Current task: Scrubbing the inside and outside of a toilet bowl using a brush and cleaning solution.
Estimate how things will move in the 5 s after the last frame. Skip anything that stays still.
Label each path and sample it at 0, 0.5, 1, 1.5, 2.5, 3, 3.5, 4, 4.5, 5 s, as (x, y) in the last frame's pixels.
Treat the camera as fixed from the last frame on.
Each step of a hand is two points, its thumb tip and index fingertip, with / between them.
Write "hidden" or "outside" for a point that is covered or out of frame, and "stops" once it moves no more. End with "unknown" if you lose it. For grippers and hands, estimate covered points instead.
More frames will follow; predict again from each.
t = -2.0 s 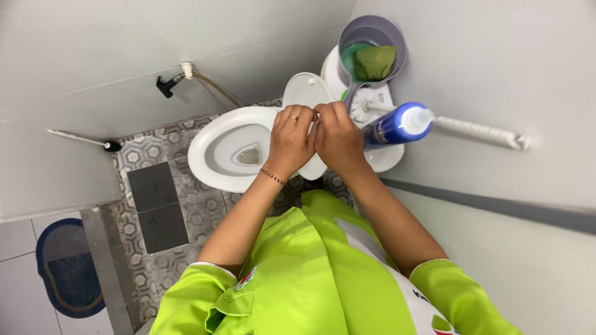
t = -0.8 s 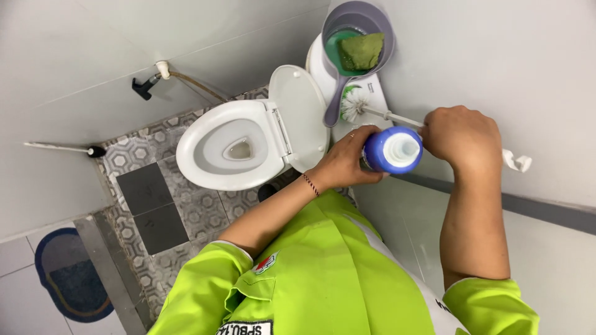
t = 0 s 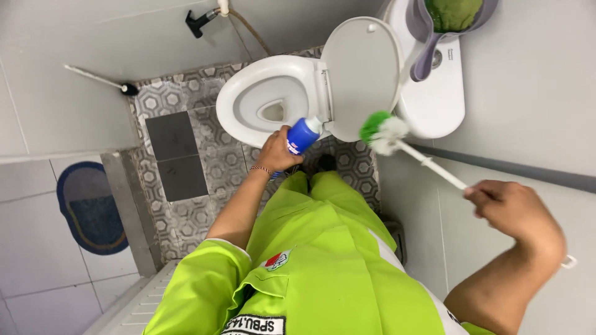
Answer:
blue toilet cleaner bottle: (295, 143) (266, 143) (255, 150) (254, 156) (236, 165) (238, 138) (208, 137) (217, 134) (224, 134) (223, 136)
white toilet brush with green bristles: (433, 167) (320, 113) (308, 123) (308, 121) (311, 122) (295, 118) (287, 113) (276, 124) stops
left hand: (298, 161)/(290, 130) (280, 150)/(260, 136) (269, 153)/(253, 149) (263, 149)/(250, 153) (257, 162)/(244, 149) (251, 146)/(231, 137) (228, 135)/(202, 133) (234, 133)/(207, 126) (237, 137)/(213, 127) (238, 139)/(211, 128)
right hand: (477, 196)/(470, 201) (333, 134)/(334, 134) (315, 140)/(315, 143) (314, 139)/(314, 141) (317, 138)/(317, 140) (310, 134)/(309, 126) (301, 116)/(304, 117) (284, 130)/(287, 135) (286, 135)/(288, 135) (295, 133)/(297, 133)

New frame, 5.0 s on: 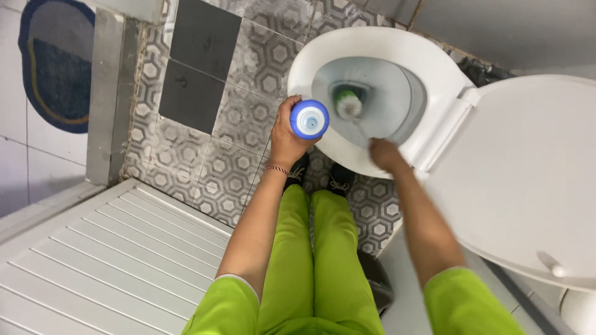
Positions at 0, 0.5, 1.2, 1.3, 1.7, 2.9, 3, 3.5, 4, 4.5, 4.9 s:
blue toilet cleaner bottle: (308, 120) (308, 125) (304, 121) (304, 120) (304, 122) (297, 126) (295, 125) (294, 126) (298, 129) stops
white toilet brush with green bristles: (359, 125) (354, 126) (354, 116) (353, 114) (332, 113) (354, 119) (350, 118) (379, 115) (375, 121) (379, 133) (357, 122)
left hand: (322, 135)/(299, 97) (319, 138)/(296, 103) (320, 135)/(295, 100) (320, 135)/(295, 101) (322, 134)/(296, 101) (317, 134)/(288, 107) stops
right hand: (374, 152)/(373, 150) (368, 154)/(367, 151) (355, 126)/(352, 139) (364, 127)/(357, 137) (339, 135)/(329, 145) (360, 123)/(356, 126) (356, 123)/(351, 127) (379, 128)/(380, 137) (383, 137)/(380, 130) (408, 156)/(400, 140) (367, 143)/(368, 135)

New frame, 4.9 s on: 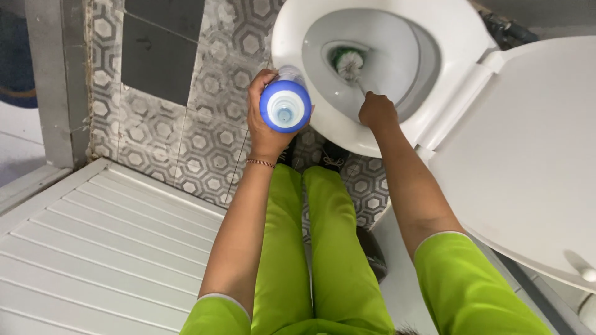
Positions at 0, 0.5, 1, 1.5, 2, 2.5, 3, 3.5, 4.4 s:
white toilet brush with green bristles: (359, 84) (370, 112) (369, 101) (361, 83) (414, 96) (347, 95) (390, 108) (434, 57) (384, 90)
right hand: (370, 110)/(371, 100) (402, 145)/(394, 128) (402, 126)/(393, 112) (373, 109)/(374, 96) (428, 132)/(425, 118) (377, 120)/(369, 105) (423, 123)/(415, 116) (485, 68)/(482, 68) (407, 113)/(405, 100)

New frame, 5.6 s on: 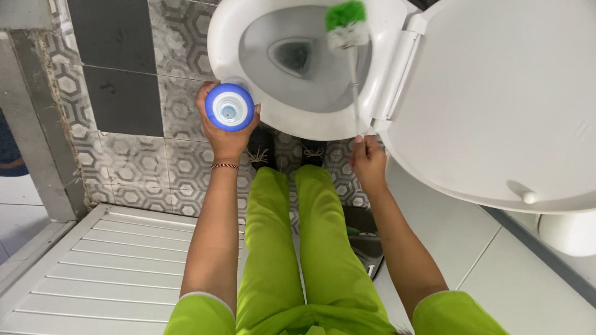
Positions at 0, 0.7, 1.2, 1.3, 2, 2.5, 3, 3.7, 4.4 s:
blue toilet cleaner bottle: (230, 105) (229, 106) (228, 106) (230, 105) (230, 103) (255, 90) (311, 104) (260, 95) (232, 101)
white toilet brush with green bristles: (354, 79) (311, 66) (335, 50) (291, 56) (335, 59) (382, 95) (381, 97) (289, 70) (293, 56)
left hand: (262, 105)/(216, 88) (261, 106)/(216, 88) (261, 106)/(215, 87) (262, 106)/(216, 87) (265, 105)/(219, 84) (277, 104)/(244, 71) (328, 118)/(304, 87) (283, 109)/(248, 76) (262, 111)/(218, 84)
right hand: (361, 137)/(352, 151) (330, 107)/(333, 123) (331, 95)/(327, 110) (312, 102)/(320, 113) (338, 97)/(336, 114) (375, 136)/(371, 150) (372, 142)/(360, 157) (313, 110)/(316, 117) (316, 95)/(321, 111)

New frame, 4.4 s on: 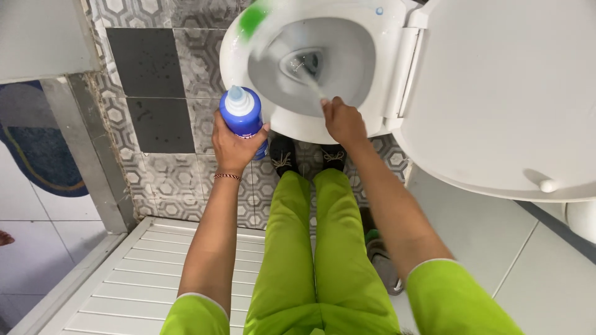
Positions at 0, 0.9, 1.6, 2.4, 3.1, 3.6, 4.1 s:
blue toilet cleaner bottle: (243, 118) (272, 106) (275, 115) (309, 138) (327, 142) (293, 124) (293, 144)
white toilet brush with green bristles: (298, 67) (400, 74) (386, 119) (370, 169) (371, 120) (363, 176) (360, 168)
left hand: (272, 123)/(229, 104) (296, 122)/(259, 91) (296, 130)/(263, 97) (315, 157)/(300, 121) (339, 157)/(316, 127) (304, 142)/(283, 110) (318, 151)/(304, 125)
right hand: (324, 100)/(333, 114) (387, 119)/(379, 131) (380, 161)/(375, 170) (371, 205)/(367, 213) (371, 163)/(367, 174) (365, 209)/(361, 218) (362, 202)/(356, 212)

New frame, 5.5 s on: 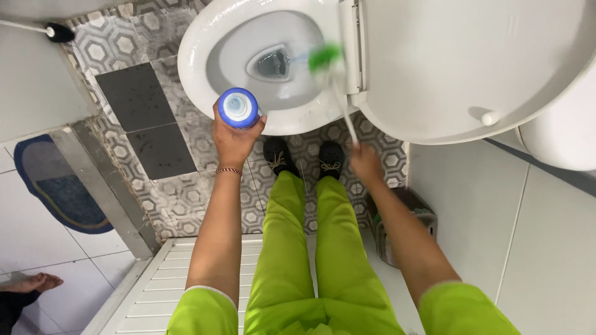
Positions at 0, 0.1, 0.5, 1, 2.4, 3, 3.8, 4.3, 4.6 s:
blue toilet cleaner bottle: (238, 110) (239, 112) (236, 124) (231, 142) (221, 159) (224, 155) (252, 136) (262, 115) (271, 110)
white toilet brush with green bristles: (344, 107) (345, 146) (329, 132) (302, 129) (252, 84) (270, 50) (373, 98) (366, 47) (362, 107)
left hand: (268, 118)/(230, 97) (269, 120)/(230, 98) (265, 129)/(223, 109) (256, 141)/(219, 139) (244, 157)/(210, 154) (247, 156)/(213, 150) (276, 142)/(240, 125) (287, 124)/(248, 99) (295, 121)/(258, 94)
right hand: (356, 144)/(353, 158) (359, 178)/(359, 186) (346, 158)/(346, 167) (328, 153)/(337, 162) (283, 100)/(299, 105) (288, 83)/(296, 94) (383, 139)/(383, 148) (372, 87)/(362, 110) (368, 139)/(359, 156)

